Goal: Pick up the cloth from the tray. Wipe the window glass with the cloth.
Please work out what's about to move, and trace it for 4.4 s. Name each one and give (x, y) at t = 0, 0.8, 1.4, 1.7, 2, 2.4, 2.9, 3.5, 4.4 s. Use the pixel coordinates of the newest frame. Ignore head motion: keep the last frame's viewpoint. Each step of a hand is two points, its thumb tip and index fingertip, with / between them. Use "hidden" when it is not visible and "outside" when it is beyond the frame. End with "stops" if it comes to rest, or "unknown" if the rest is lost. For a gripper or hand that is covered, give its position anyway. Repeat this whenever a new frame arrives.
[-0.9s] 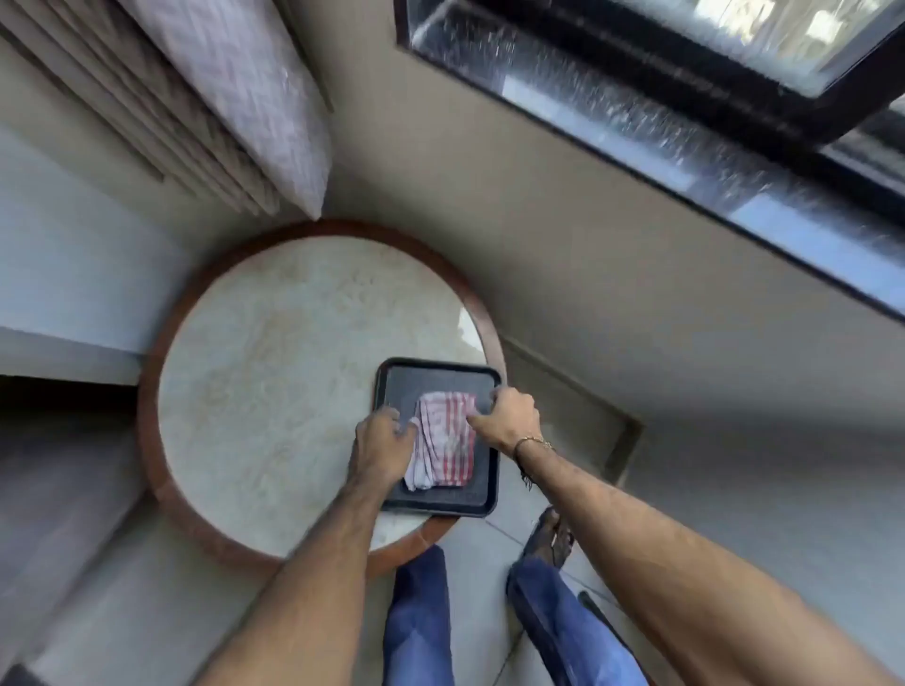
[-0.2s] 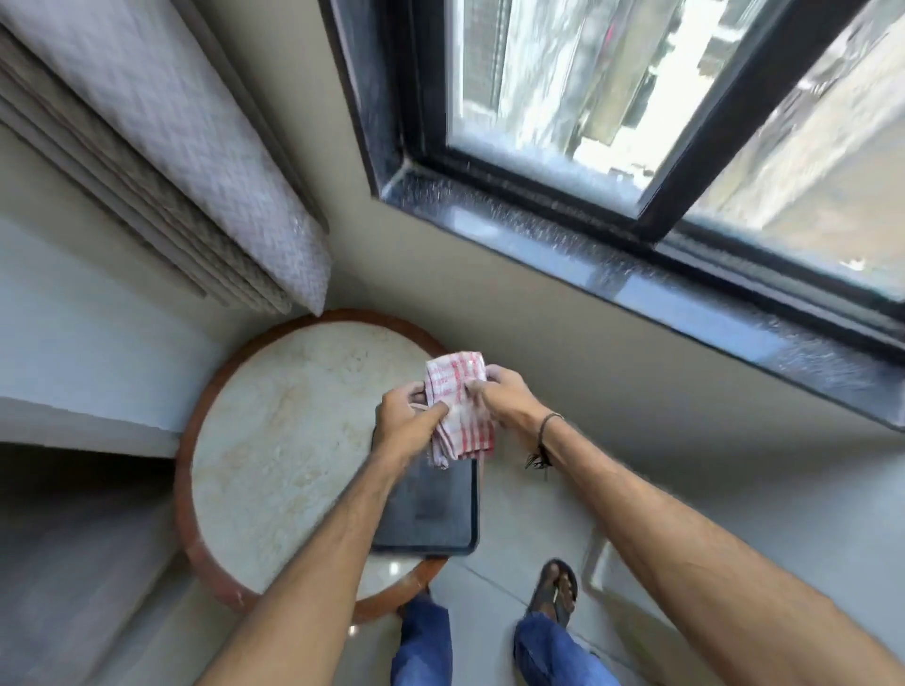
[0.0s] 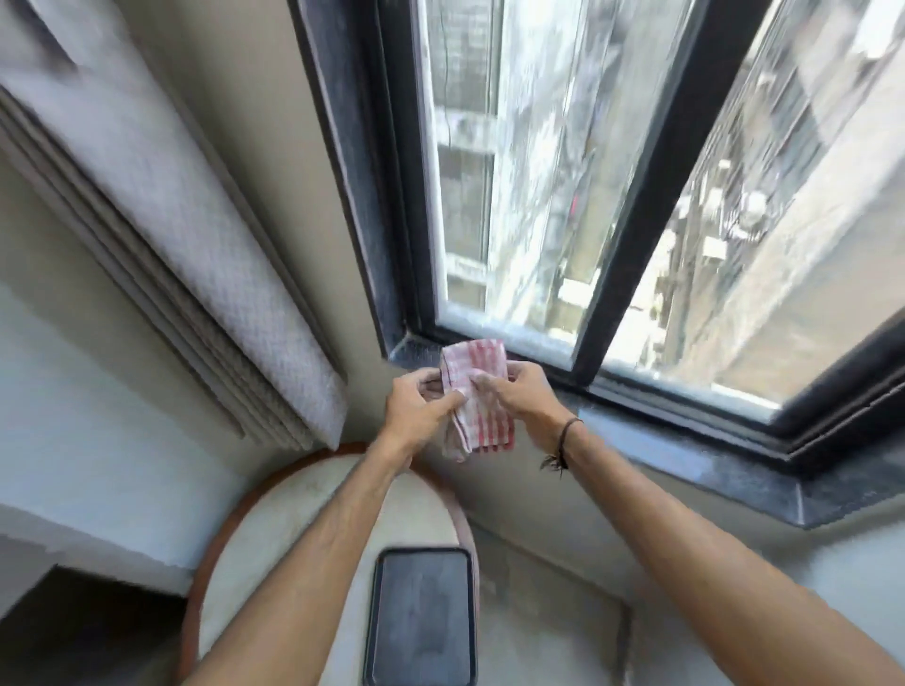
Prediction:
red and white checked cloth: (477, 396) outside outside outside outside outside outside outside outside
left hand: (465, 390)/(461, 375) outside outside outside outside outside outside outside outside
right hand: (481, 367)/(479, 375) outside outside outside outside outside outside outside outside

